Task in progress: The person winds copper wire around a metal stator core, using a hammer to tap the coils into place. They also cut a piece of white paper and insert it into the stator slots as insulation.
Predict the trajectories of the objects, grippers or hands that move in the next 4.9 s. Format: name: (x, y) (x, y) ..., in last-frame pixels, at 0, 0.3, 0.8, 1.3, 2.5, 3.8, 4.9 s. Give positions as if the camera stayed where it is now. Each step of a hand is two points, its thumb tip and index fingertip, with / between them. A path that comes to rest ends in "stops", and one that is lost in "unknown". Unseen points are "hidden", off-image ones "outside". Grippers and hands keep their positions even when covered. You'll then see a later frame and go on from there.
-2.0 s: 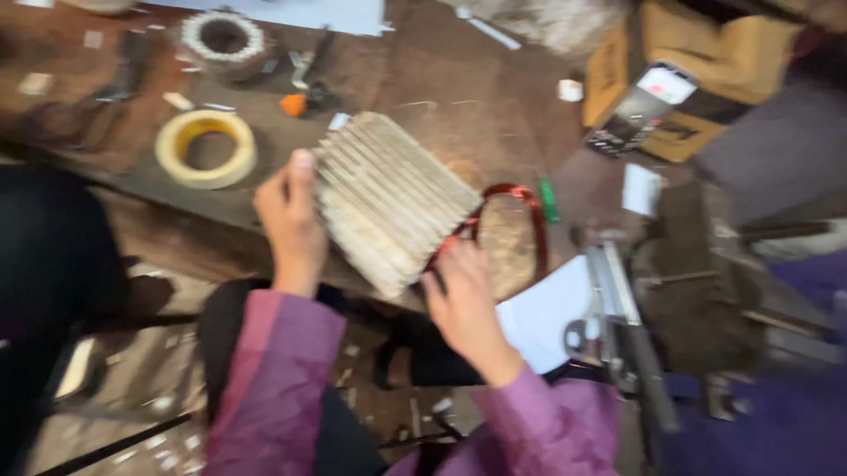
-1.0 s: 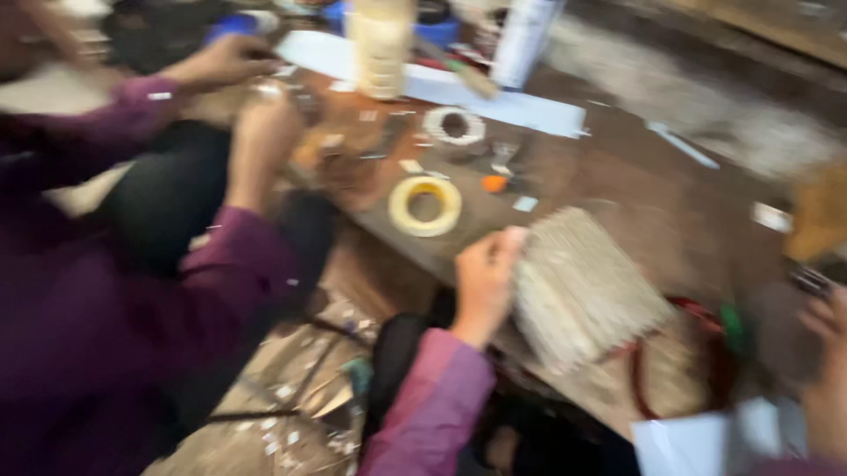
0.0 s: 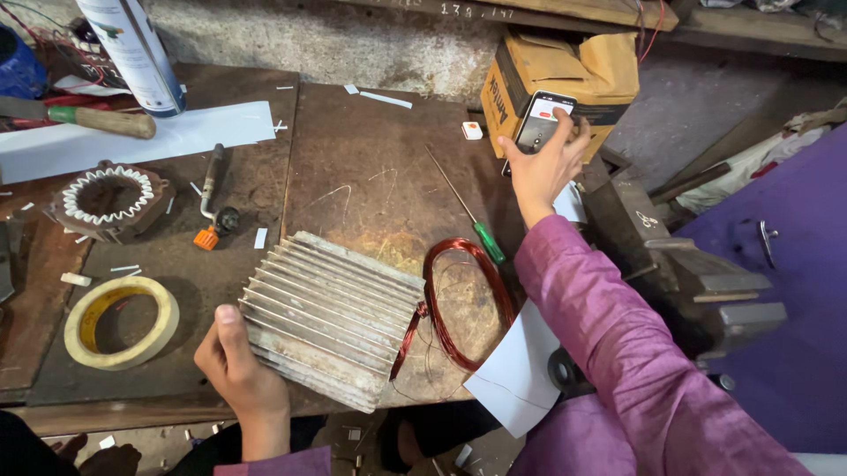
finned metal stator housing with copper windings: (331, 319) (332, 317) (328, 316) (323, 312) (331, 312) (309, 328) (303, 328)
smartphone: (539, 131) (539, 135) (536, 134) (533, 133) (515, 144) (519, 151) (518, 151)
left hand: (223, 309)/(252, 343) (223, 308)/(252, 340) (223, 307)/(255, 337) (219, 305)/(252, 337) (210, 315)/(241, 308) (201, 324)/(244, 347) (200, 335)/(242, 326)
right hand: (504, 141)/(562, 108) (507, 141)/(579, 120) (505, 149)/(555, 147) (502, 150)/(557, 149) (462, 163)/(518, 141) (533, 161)/(532, 168) (532, 174)/(530, 166)

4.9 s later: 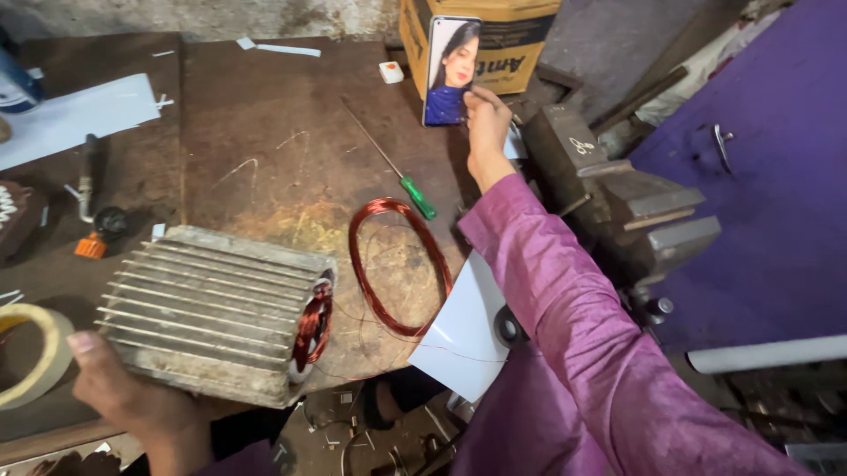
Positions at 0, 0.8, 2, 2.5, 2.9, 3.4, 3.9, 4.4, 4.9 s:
finned metal stator housing with copper windings: (218, 315) (225, 313) (222, 316) (218, 310) (222, 314) (223, 320) (209, 327) (205, 332) (229, 309)
hammer with black grip: hidden hidden hidden hidden hidden (545, 271) (539, 273) (533, 282) (531, 286)
smartphone: (451, 71) (453, 73) (429, 77) (434, 69) (348, 176) stops
left hand: (78, 349)/(144, 326) (91, 348)/(154, 325) (80, 345)/(145, 329) (72, 344)/(147, 333) (72, 342)/(145, 336) (66, 361)/(131, 339) (59, 368)/(89, 350) (54, 360)/(101, 335) (100, 321)/(118, 310)
right hand: (469, 97)/(467, 87) (458, 96)/(458, 91) (420, 84)/(465, 34) (442, 77)/(484, 51) (460, 59)/(467, 61) (556, 338)/(578, 312) (554, 354)/(569, 323) (567, 353)/(592, 315) (462, 364)/(465, 341)

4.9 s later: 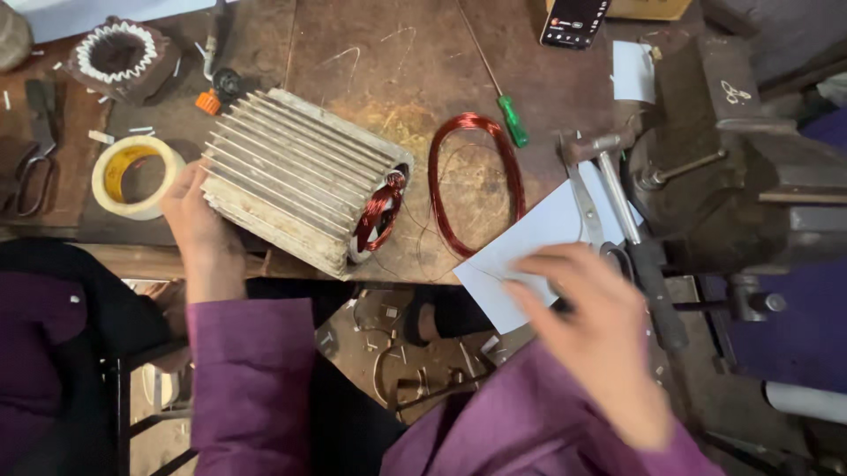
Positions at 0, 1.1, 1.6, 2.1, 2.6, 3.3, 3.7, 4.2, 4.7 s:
finned metal stator housing with copper windings: (304, 182) (284, 165) (283, 172) (290, 174) (283, 171) (288, 167) (294, 171) (299, 165) (320, 138)
hammer with black grip: (630, 235) (630, 235) (604, 228) (634, 251) (440, 311) (454, 313) (484, 334) (428, 302) (484, 281)
left hand: (199, 157)/(215, 153) (164, 161)/(215, 184) (165, 156)/(202, 178) (158, 168)/(197, 168) (162, 163)/(212, 184) (167, 162)/(211, 186) (157, 161)/(210, 173) (163, 119)/(220, 148) (205, 57)/(226, 127)
right hand: (513, 286)/(524, 264) (382, 249)/(370, 234) (614, 291)/(668, 261) (609, 305)/(593, 287) (432, 354)/(415, 369) (432, 353)/(415, 365) (423, 354)/(412, 359) (424, 335)/(412, 353) (443, 308)/(428, 321)

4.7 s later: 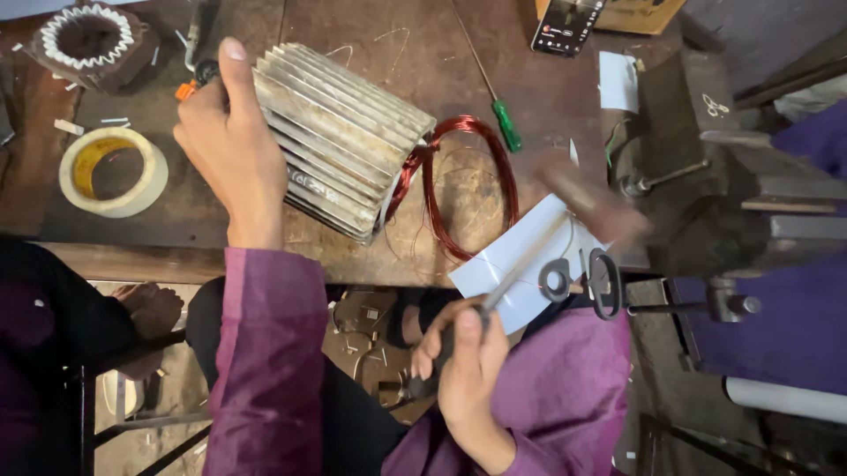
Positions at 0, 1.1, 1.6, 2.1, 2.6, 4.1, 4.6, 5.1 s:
finned metal stator housing with copper windings: (337, 139) (321, 158) (325, 158) (323, 153) (325, 153) (328, 150) (327, 149) (306, 157)
hammer with black grip: (500, 288) (610, 203) stops
left hand: (229, 50)/(240, 124) (180, 110)/(216, 150) (176, 113)/(212, 154) (172, 111)/(209, 153) (173, 111)/(206, 154) (171, 112)/(212, 145) (176, 108)/(212, 149) (161, 163)/(160, 142)
right hand: (456, 315)/(438, 328) (604, 232)/(632, 203) (353, 264)/(366, 240) (365, 251)/(377, 231) (362, 252)/(384, 231) (371, 253)/(378, 225) (382, 237)/(371, 225) (387, 243)/(373, 225)

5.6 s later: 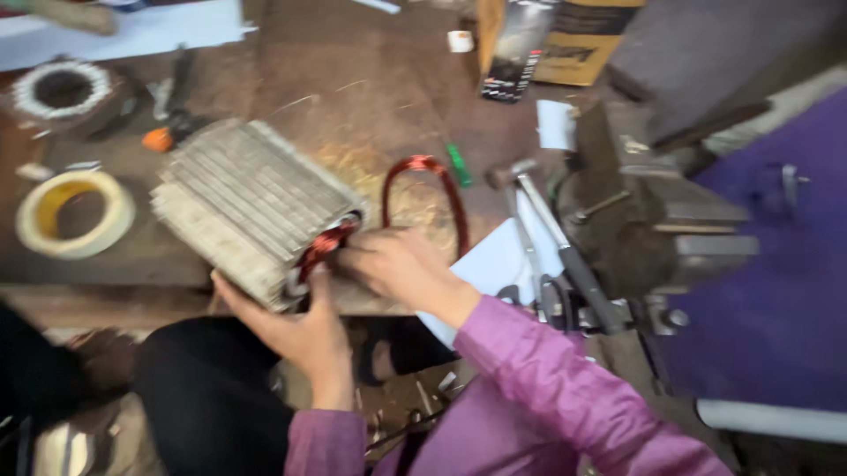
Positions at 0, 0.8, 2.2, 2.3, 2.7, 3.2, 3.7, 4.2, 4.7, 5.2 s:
finned metal stator housing with copper windings: (258, 212) (266, 188) (266, 188) (266, 188) (266, 188) (239, 216) (241, 210) (250, 198) (261, 200) (263, 195)
thin copper wire strand: hidden hidden (479, 241) (478, 236) (476, 232) (482, 230) (485, 227) (486, 230) (395, 246) (344, 246)
left hand: (321, 270)/(214, 274) (340, 350)/(310, 336) (355, 378)/(355, 373) (339, 364)/(340, 359) (222, 266)/(233, 278) (181, 145)/(207, 146) (182, 171)/(191, 156) (126, 150)/(181, 146) (145, 183)/(189, 167) (320, 293)/(328, 260)
right hand: (356, 276)/(340, 258) (505, 80)/(516, 32) (482, 244)/(485, 230) (480, 242)/(483, 229) (478, 235)/(482, 225) (487, 237)/(487, 230) (490, 235)/(490, 229) (490, 234)/(490, 227) (404, 256)/(414, 242) (356, 245)/(364, 235)

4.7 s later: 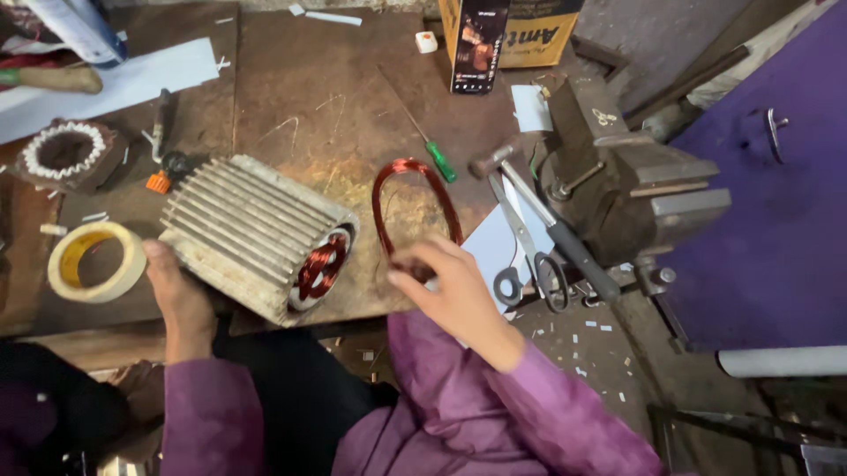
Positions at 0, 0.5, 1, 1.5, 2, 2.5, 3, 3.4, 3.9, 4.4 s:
thin copper wire strand: (390, 268) (342, 276) (359, 258) (349, 267) (348, 272) (357, 277) (351, 259) (355, 252) (354, 261) (354, 260)
left hand: (149, 244)/(189, 219) (322, 327)/(328, 292) (317, 293)/(360, 265) (308, 291)/(352, 264) (331, 283)/(353, 258) (359, 287)/(354, 264) (325, 266)/(360, 257) (343, 263)/(355, 250) (349, 272)/(357, 261) (349, 280)/(349, 251)
right hand: (400, 277)/(408, 261) (354, 271)/(361, 259) (369, 258)/(375, 251) (363, 277)/(359, 266) (365, 278)/(361, 269) (375, 281)/(370, 270) (370, 253)/(368, 248) (372, 258)/(372, 248) (370, 260)/(373, 254) (360, 269)/(370, 261)

